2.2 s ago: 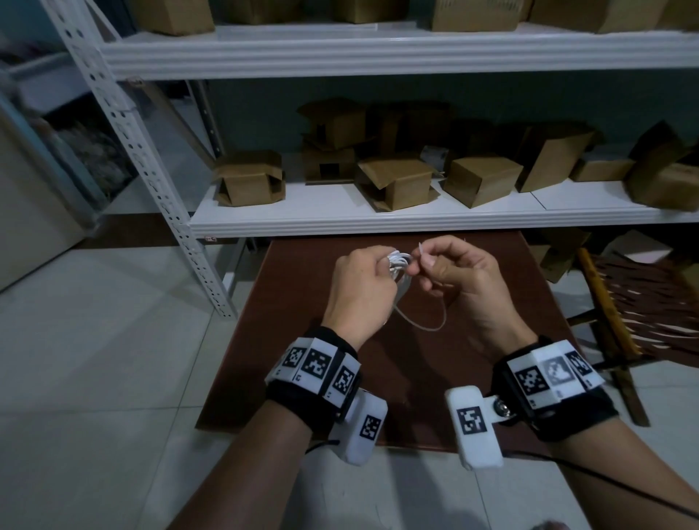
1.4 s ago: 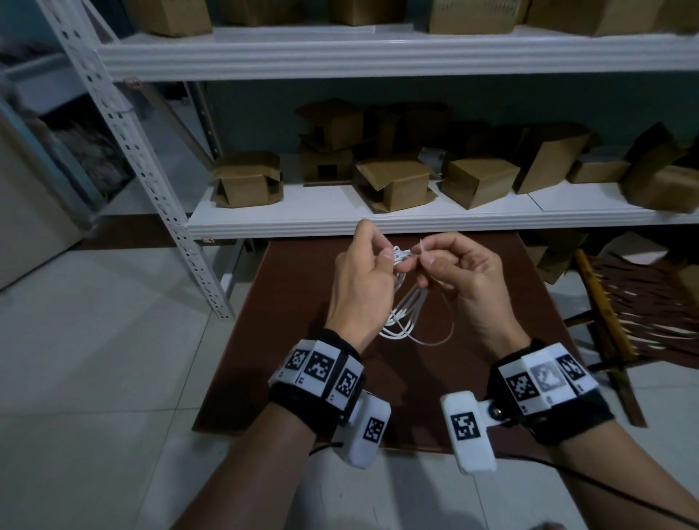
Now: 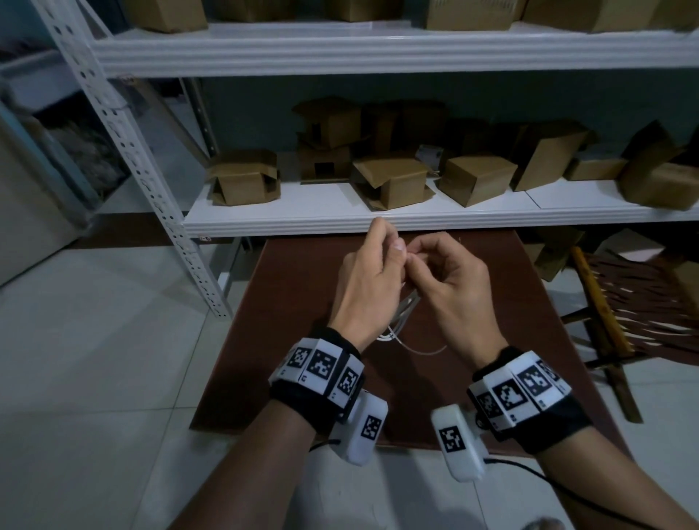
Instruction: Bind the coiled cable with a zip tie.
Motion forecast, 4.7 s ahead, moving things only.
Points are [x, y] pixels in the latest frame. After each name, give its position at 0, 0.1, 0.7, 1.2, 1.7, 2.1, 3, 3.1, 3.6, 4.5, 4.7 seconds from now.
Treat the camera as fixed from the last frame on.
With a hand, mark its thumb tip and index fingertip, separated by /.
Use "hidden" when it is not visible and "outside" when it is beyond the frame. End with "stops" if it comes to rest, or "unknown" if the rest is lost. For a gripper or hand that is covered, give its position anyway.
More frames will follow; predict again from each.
coiled white cable: [402, 308] [401, 308] [405, 311] [403, 320] [399, 320] [392, 302] [402, 317] [402, 318] [395, 321] [380, 280] [382, 285]
white zip tie: [422, 352] [421, 352] [423, 353] [418, 361] [413, 360] [408, 338] [387, 240] [388, 241] [378, 240] [377, 263] [378, 262]
left hand: [402, 238]/[398, 251] [397, 236]/[393, 249] [393, 236]/[388, 249] [387, 240]/[383, 247] [376, 241]/[372, 248] [366, 226]/[366, 240] [393, 242]/[413, 245] [394, 243]/[414, 246] [384, 243]/[399, 252] [339, 231]/[366, 242] [345, 213]/[372, 248]
right hand: [407, 256]/[406, 254] [407, 259]/[404, 255] [403, 259]/[406, 257] [398, 264]/[403, 265] [398, 270]/[403, 270] [402, 267]/[406, 267] [396, 262]/[403, 263] [396, 264]/[402, 265] [392, 271]/[400, 274] [395, 277]/[400, 276] [399, 268]/[402, 269]

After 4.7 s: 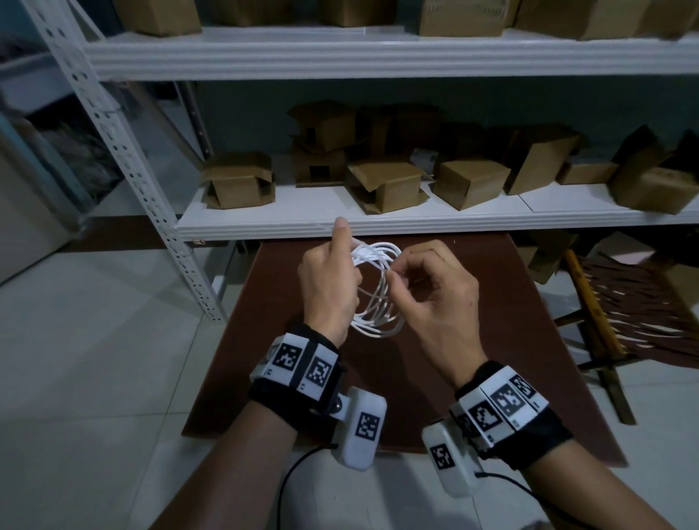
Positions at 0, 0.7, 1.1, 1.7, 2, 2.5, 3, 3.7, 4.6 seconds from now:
coiled white cable: [376, 288] [396, 315] [395, 315] [387, 309] [388, 308] [397, 319] [401, 318] [398, 317] [394, 316]
white zip tie: [371, 266] [371, 230] [368, 231] [357, 237] [357, 236] [372, 235] [370, 224] [364, 239] [359, 229]
left hand: [338, 217]/[365, 252] [387, 234]/[408, 250] [387, 234]/[408, 246] [369, 229]/[389, 235] [374, 229]/[393, 240] [395, 236]/[406, 270] [391, 246]/[409, 256] [390, 234]/[409, 250] [382, 237]/[400, 236]
right hand: [392, 272]/[396, 273] [394, 269]/[399, 263] [396, 268]/[398, 263] [395, 272]/[398, 273] [396, 272]/[400, 272] [403, 261]/[407, 260] [405, 261]/[408, 258] [400, 264]/[403, 257] [394, 270]/[399, 270]

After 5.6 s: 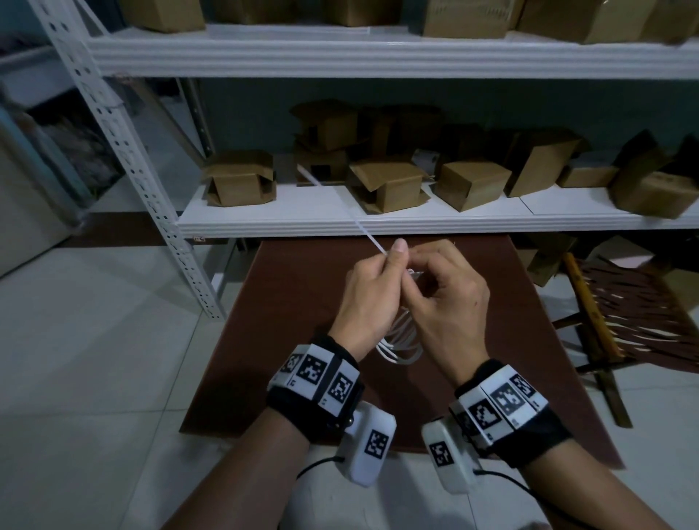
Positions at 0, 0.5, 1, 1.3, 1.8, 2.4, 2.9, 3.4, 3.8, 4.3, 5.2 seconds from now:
coiled white cable: [402, 326] [397, 323] [387, 318] [386, 305] [397, 323] [389, 323] [385, 318] [387, 321] [385, 328] [383, 334] [389, 334]
white zip tie: [358, 224] [352, 228] [343, 233] [328, 233] [350, 234] [344, 229] [335, 222] [336, 224] [337, 231] [340, 239] [360, 239]
left hand: [401, 237]/[418, 273] [385, 238]/[404, 237] [368, 233]/[390, 228] [354, 231]/[377, 229] [395, 239]/[411, 241] [377, 236]/[395, 232] [371, 230]/[391, 226] [373, 231]/[393, 227] [373, 234]/[393, 234] [373, 240]/[391, 242] [392, 250]/[406, 265]
right hand: [402, 265]/[402, 262] [393, 270]/[395, 266] [389, 271]/[395, 272] [393, 269]/[398, 270] [394, 268]/[396, 264] [386, 272]/[390, 272] [385, 276]/[391, 275] [387, 273]/[392, 274] [387, 276]/[394, 279] [389, 282]/[395, 285] [394, 276]/[396, 281]

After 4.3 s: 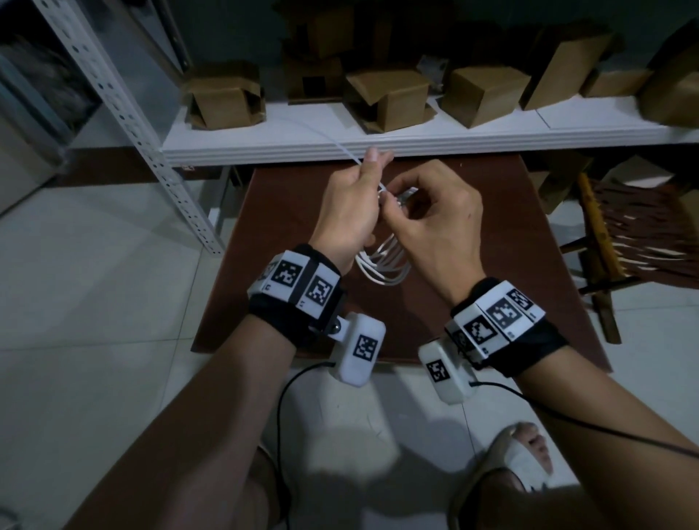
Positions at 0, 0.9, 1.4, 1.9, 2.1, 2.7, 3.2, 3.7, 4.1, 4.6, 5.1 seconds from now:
coiled white cable: [384, 249] [390, 249] [390, 249] [385, 251] [389, 248] [393, 251] [393, 252] [397, 236] [397, 236] [396, 248] [397, 248]
white zip tie: [336, 144] [358, 145] [359, 141] [342, 136] [343, 137] [349, 133] [331, 136] [344, 154] [340, 141] [332, 132] [324, 124]
left hand: [373, 144]/[393, 149] [394, 157]/[409, 176] [384, 154]/[402, 155] [372, 144]/[394, 140] [383, 138]/[405, 156] [384, 155]/[402, 155] [374, 146]/[394, 147] [371, 147]/[402, 172] [378, 150]/[405, 157] [379, 150]/[400, 144] [371, 147]/[388, 136]
right hand: [390, 192]/[397, 196] [396, 186]/[398, 192] [392, 185]/[397, 194] [390, 192]/[395, 195] [395, 187]/[398, 189] [389, 184]/[395, 188] [392, 189]/[397, 191] [415, 169]/[411, 169] [393, 180]/[394, 175] [386, 185]/[392, 183] [391, 187]/[400, 189]

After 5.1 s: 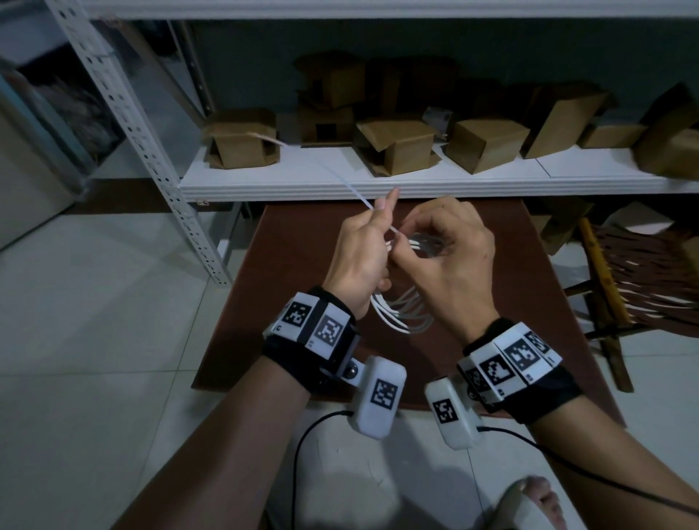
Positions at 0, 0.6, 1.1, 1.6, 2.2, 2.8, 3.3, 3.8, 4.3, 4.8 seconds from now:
white zip tie: [336, 176] [357, 194] [340, 179] [346, 185] [353, 199] [345, 179] [344, 192] [348, 199] [341, 188] [342, 183]
left hand: [380, 197]/[396, 187] [402, 201]/[422, 230] [391, 201]/[401, 186] [390, 199]/[399, 188] [404, 202]/[426, 217] [382, 210]/[392, 194] [386, 192]/[407, 211] [399, 210]/[416, 222] [399, 212]/[418, 207] [387, 216]/[405, 211]

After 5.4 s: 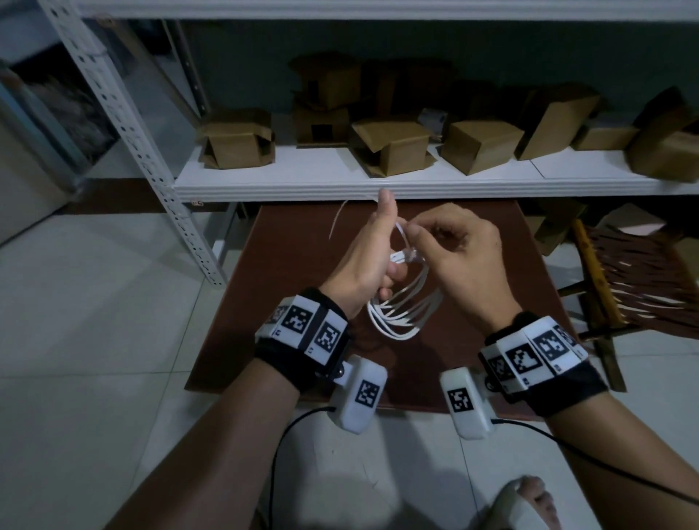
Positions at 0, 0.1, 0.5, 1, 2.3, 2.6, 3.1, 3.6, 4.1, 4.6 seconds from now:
coiled white cable: [402, 297] [404, 301] [396, 302] [411, 263] [412, 272] [411, 283] [415, 281] [402, 257] [368, 228] [359, 239]
white zip tie: [369, 199] [400, 228] [396, 192] [460, 202] [493, 162] [476, 172] [534, 229] [486, 210] [450, 234] [401, 259]
left hand: [383, 188]/[415, 230] [385, 188]/[412, 229] [398, 206]/[409, 248] [406, 256]/[395, 252] [405, 244]/[406, 241] [403, 255]/[400, 259] [412, 263]/[400, 272] [419, 232]/[395, 243] [387, 242]/[379, 246] [373, 256]/[363, 257]
right hand: [414, 227]/[407, 234] [402, 238]/[398, 246] [398, 241]/[401, 252] [437, 214]/[436, 230] [405, 226]/[418, 237] [404, 232]/[420, 237] [420, 242]/[443, 257] [424, 219]/[432, 229] [417, 219]/[422, 262] [407, 231]/[421, 268]

